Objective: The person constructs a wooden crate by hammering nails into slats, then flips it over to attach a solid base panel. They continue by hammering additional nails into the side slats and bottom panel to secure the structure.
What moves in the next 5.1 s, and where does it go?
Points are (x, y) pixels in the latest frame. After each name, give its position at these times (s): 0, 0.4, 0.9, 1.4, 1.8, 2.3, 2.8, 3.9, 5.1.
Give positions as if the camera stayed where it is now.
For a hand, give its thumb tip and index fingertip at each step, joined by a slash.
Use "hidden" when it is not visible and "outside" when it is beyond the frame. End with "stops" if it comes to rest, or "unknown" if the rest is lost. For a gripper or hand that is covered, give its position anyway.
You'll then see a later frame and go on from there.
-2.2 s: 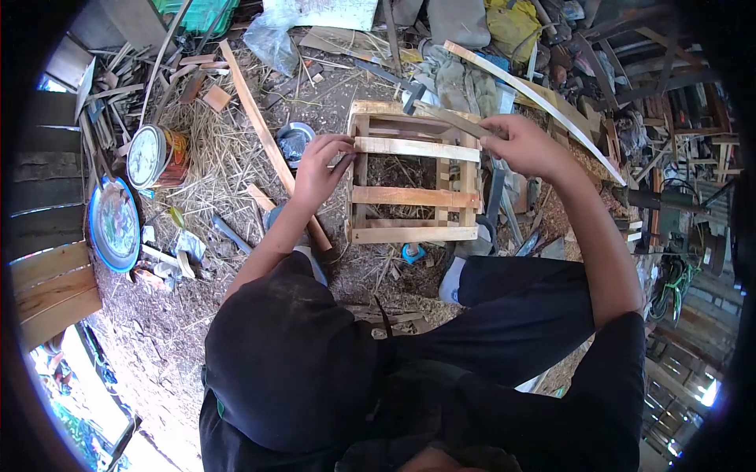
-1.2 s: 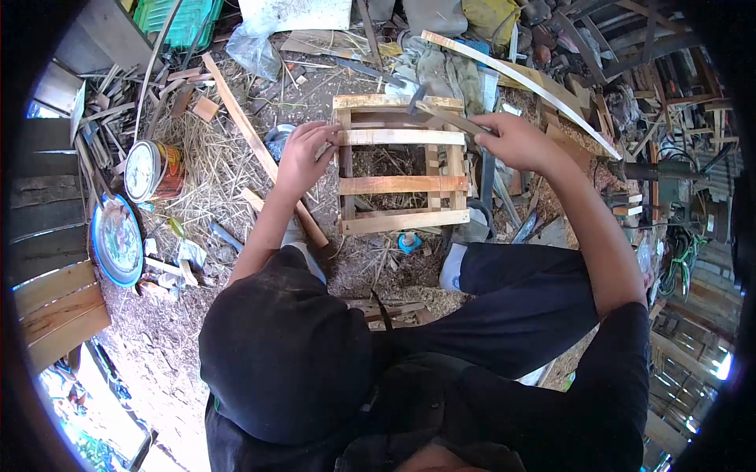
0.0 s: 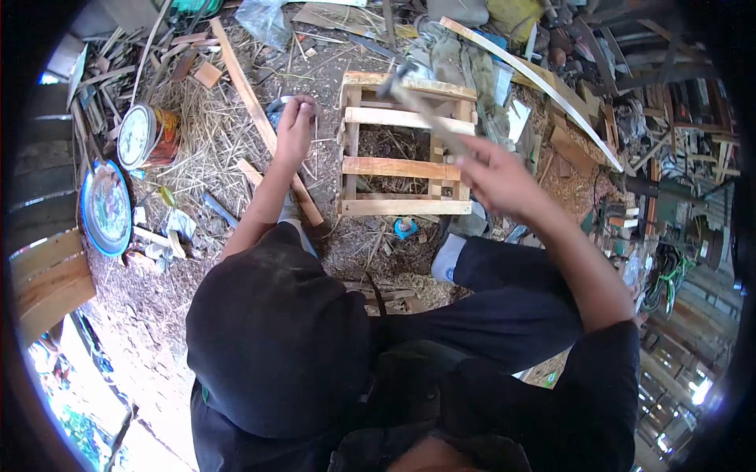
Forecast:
hammer with wooden handle: (425, 114) (436, 79) (426, 77) (441, 43) (433, 78) (450, 42) (435, 85) (451, 68) (429, 85)
left hand: (307, 104)/(313, 103) (328, 70)/(326, 82) (360, 51)/(362, 62) (359, 54)/(360, 64) (359, 58)/(355, 66) (355, 59)/(352, 65) (351, 62)/(348, 67) (344, 64)/(341, 68) (344, 64)/(340, 67)
right hand: (459, 165)/(449, 142) (460, 141)/(454, 114) (468, 124)/(459, 104) (480, 101)/(468, 86) (487, 119)/(475, 109) (480, 109)/(475, 97) (472, 154)/(471, 126) (466, 136)/(479, 111) (464, 148)/(453, 127)

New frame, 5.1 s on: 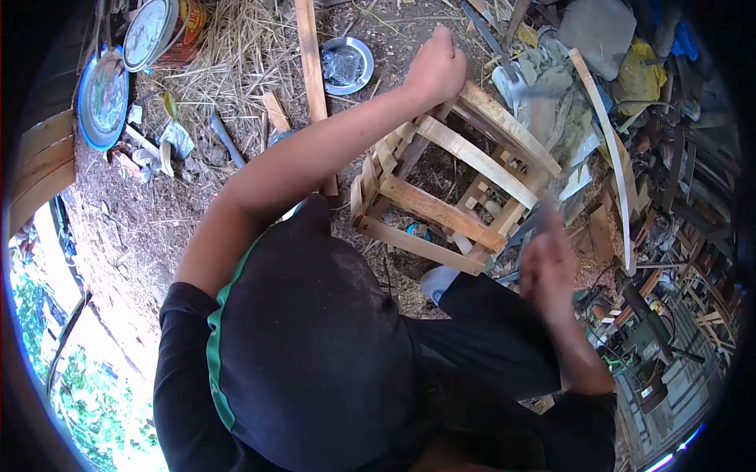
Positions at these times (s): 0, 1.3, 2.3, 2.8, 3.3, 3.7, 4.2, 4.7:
hammer with wooden handle: (541, 147) (594, 192) (573, 258) (569, 251) (569, 262) (564, 253) (572, 257) (521, 205)
left hand: (454, 48)/(446, 47) (444, 33)/(424, 27) (442, 223)/(470, 207) (412, 249)/(458, 187) (424, 216)/(464, 171) (422, 214)/(464, 173) (456, 176)/(460, 152) (402, 151)/(388, 129)
right hand: (533, 247)/(535, 211) (598, 242)/(593, 214) (577, 287)/(575, 266) (571, 280)/(576, 255) (569, 289)/(571, 267) (566, 278)/(568, 254) (572, 288)/(576, 263) (537, 248)/(536, 209)

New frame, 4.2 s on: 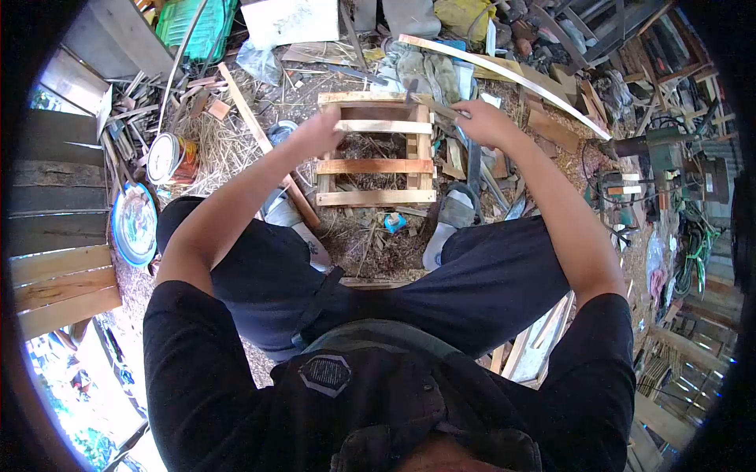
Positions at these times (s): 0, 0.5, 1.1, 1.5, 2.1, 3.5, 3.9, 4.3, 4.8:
hammer with wooden handle: (435, 106) (358, 104) (340, 108) (340, 109) (348, 105) (475, 129) (459, 136) (445, 128) (432, 125)
left hand: (338, 129)/(333, 118) (314, 143)/(303, 138) (310, 143)/(304, 134) (311, 144)/(306, 137) (310, 144)/(302, 131) (353, 108)/(354, 100) (324, 120)/(320, 117) stops
right hand: (458, 121)/(454, 112) (386, 112)/(380, 103) (371, 108)/(362, 103) (368, 113)/(362, 105) (376, 111)/(370, 102) (497, 147)/(493, 145) (486, 158)/(479, 153) (472, 154)/(465, 148) (463, 152)/(454, 144)

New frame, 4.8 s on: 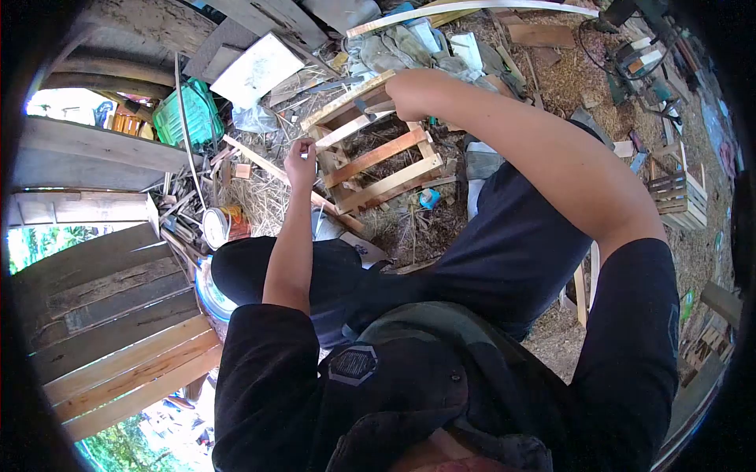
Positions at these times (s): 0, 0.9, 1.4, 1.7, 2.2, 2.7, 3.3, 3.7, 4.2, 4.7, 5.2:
hammer with wooden handle: (373, 101) (323, 99) (297, 136) (322, 152) (322, 160) (323, 154) (322, 157) (322, 159) (323, 161) (316, 152) (323, 161)
left hand: (313, 145)/(310, 142) (308, 152)/(307, 147) (303, 155)/(289, 146) (306, 155)/(285, 149) (304, 156)/(291, 153) stops
right hand: (415, 109)/(408, 105) (358, 119)/(368, 108) (324, 181)/(325, 171) (349, 178)/(355, 186) (347, 182)/(356, 194) stops

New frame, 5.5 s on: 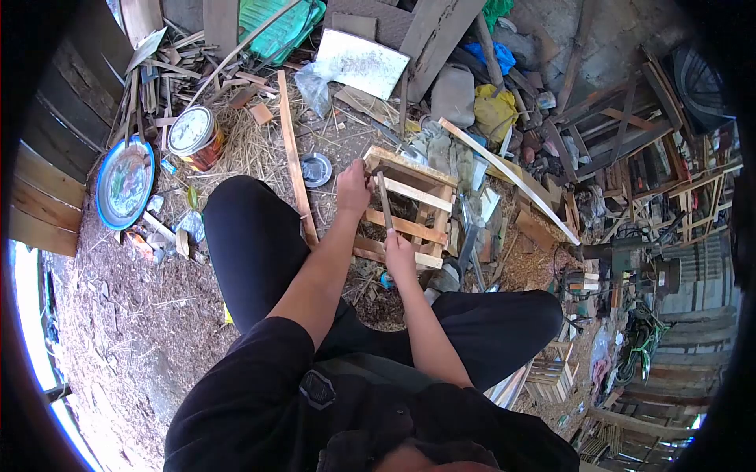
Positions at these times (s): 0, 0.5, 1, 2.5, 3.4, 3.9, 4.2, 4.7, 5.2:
hammer with wooden handle: (384, 198) (396, 187) (383, 198) (393, 191) (385, 201) (390, 192) (385, 204) (394, 191) (405, 185)
left hand: (368, 178)/(363, 168) (368, 177)/(362, 168) (369, 179)/(364, 168) (360, 171)/(353, 162) (350, 176)/(348, 171) stops

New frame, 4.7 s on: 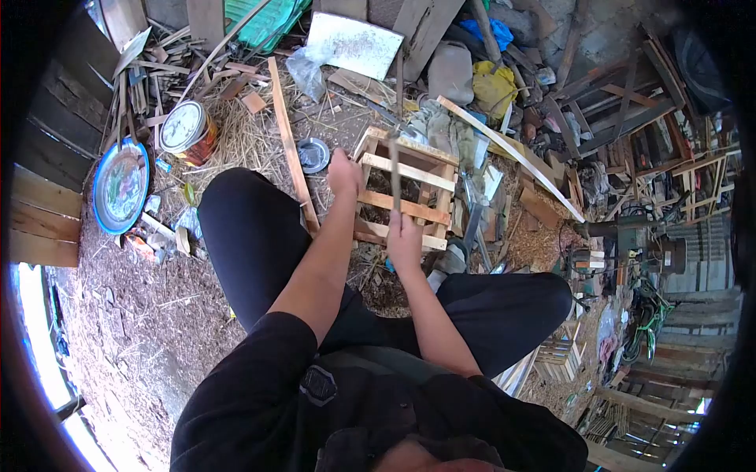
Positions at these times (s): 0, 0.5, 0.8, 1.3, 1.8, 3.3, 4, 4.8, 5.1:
hammer with wooden handle: (395, 172) (406, 166) (385, 172) (424, 173) (388, 179) (377, 182) (454, 196) (447, 228) (448, 225)
left hand: (347, 159)/(346, 154) (348, 159)/(347, 154) (348, 160)/(347, 154) (349, 160)/(349, 154) (348, 159)/(348, 153) (349, 159)/(349, 154) (407, 172)/(405, 159) (428, 187)/(439, 172) (431, 189)/(444, 176)
right hand: (393, 212)/(395, 224) (397, 210)/(391, 222) (384, 214)/(386, 224) (401, 208)/(394, 220) (383, 215)/(385, 224) (381, 211)/(384, 225) (444, 217)/(425, 231) (440, 250)/(430, 259) (444, 246)/(435, 257)

